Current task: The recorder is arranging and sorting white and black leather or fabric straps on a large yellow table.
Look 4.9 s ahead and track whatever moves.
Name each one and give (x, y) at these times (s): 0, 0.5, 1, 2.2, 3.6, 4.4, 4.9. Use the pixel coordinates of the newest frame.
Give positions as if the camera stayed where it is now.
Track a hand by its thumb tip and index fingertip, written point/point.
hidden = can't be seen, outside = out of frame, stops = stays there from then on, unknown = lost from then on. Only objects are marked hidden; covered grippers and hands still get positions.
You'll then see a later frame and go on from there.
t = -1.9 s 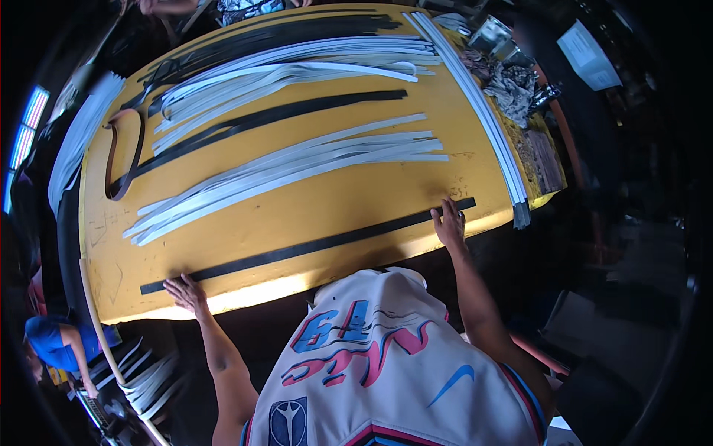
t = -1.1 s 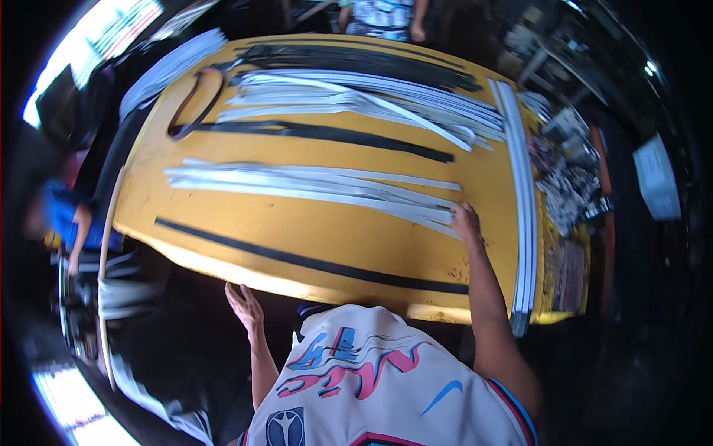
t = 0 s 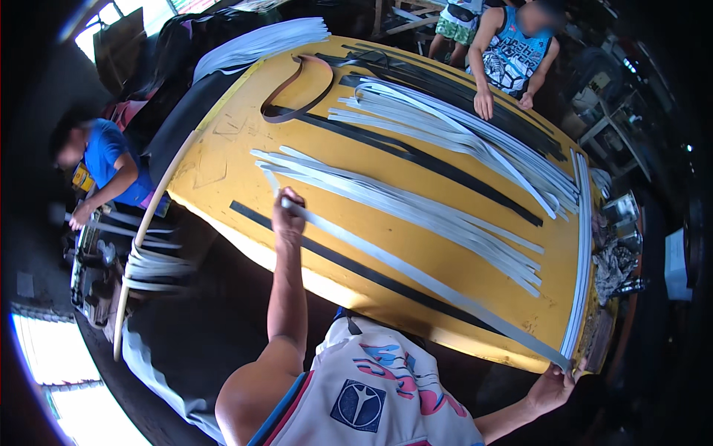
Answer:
long white strap: (390, 263) (377, 293) (405, 367) (344, 421) (282, 246) (229, 322) (270, 235)
left hand: (280, 187)/(290, 191) (217, 159)/(237, 148) (422, 436)/(443, 439) (251, 222)/(246, 205) (226, 197)/(238, 205) (221, 187)/(229, 188) (229, 198)/(232, 195)
right hand: (569, 377)/(583, 357) (524, 430)/(533, 434) (447, 427)/(430, 403) outside (251, 219)/(256, 217) (166, 436)/(163, 434) (252, 220)/(261, 216)

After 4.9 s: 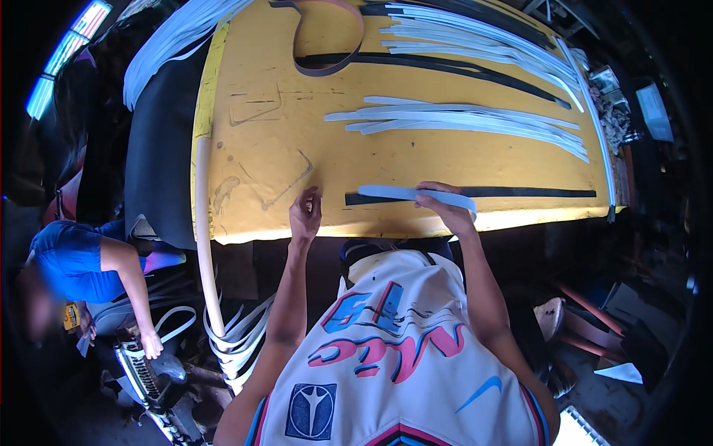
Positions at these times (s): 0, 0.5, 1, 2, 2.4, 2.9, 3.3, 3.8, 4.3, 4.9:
long white strap: (459, 202) (443, 197) stops
left hand: (318, 193)/(316, 187) (329, 201)/(329, 191) (344, 210)/(344, 192) (343, 210)/(345, 194) (323, 206)/(325, 189) (319, 205)/(322, 189) (319, 205)/(323, 189) (348, 206)/(348, 192) (350, 206)/(350, 197) (351, 205)/(350, 198)
right hand: (421, 197)/(419, 188) (403, 196)/(400, 193) (400, 197)/(398, 196) unknown

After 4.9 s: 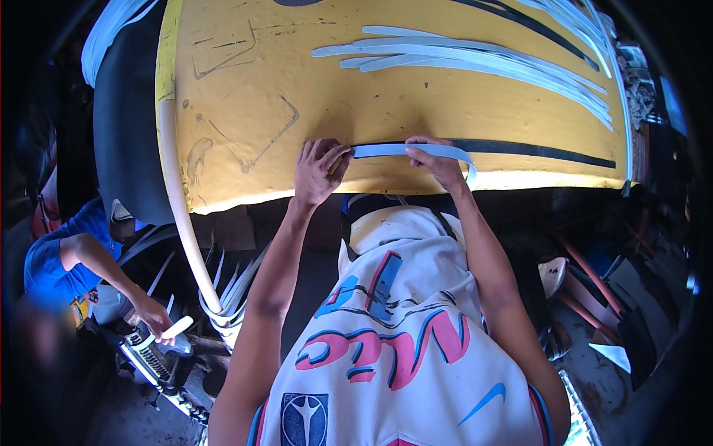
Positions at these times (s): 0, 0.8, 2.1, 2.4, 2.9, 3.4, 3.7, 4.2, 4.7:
long white strap: (456, 153) (455, 154) (453, 151) (454, 150) (469, 153) (504, 158) (508, 156) (503, 159) (509, 159)
left hand: (349, 157)/(347, 149) (347, 159)/(347, 149) (382, 177)/(375, 146) (393, 181)/(380, 145) (391, 175)/(378, 141) (399, 179)/(385, 145) (391, 175)/(379, 142) (388, 158)/(391, 141) (388, 157)/(390, 145)
right hand: (408, 151)/(406, 145) (406, 147)/(406, 144) (405, 147)/(409, 144) (408, 147)/(410, 142) (498, 149)/(488, 140) (565, 162)/(567, 141) (550, 162)/(553, 145) (536, 170)/(540, 154) (532, 165)/(536, 152)

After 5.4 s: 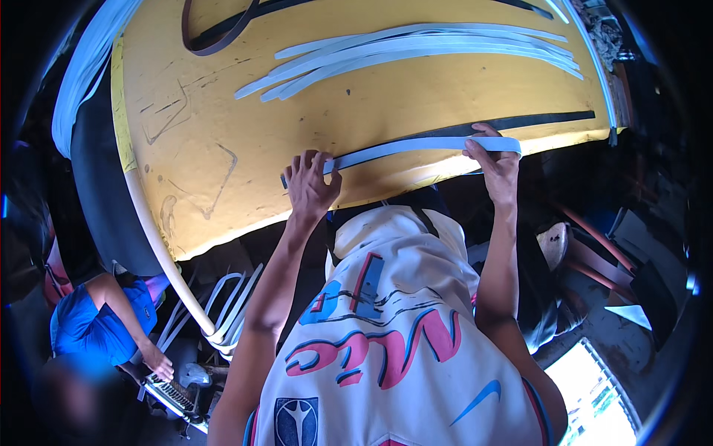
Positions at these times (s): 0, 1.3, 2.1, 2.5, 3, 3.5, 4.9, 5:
left hand: (333, 169)/(329, 156) (360, 163)/(359, 152) (383, 156)/(380, 137) (395, 155)/(393, 141) stops
right hand: (469, 142)/(472, 131) (465, 134)/(469, 122) (462, 137)/(466, 127) (456, 132)/(461, 129) (453, 135)/(458, 131) stops

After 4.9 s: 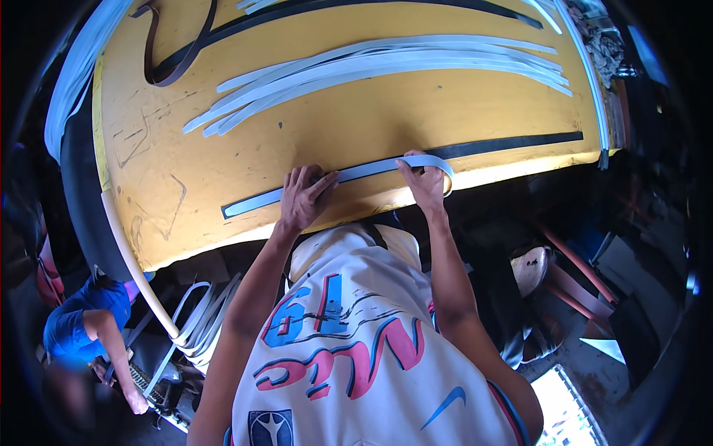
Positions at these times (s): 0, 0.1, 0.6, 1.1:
left hand: (332, 187)/(336, 173) (332, 187)/(336, 173) (344, 194)/(355, 167) (358, 205)/(344, 170)

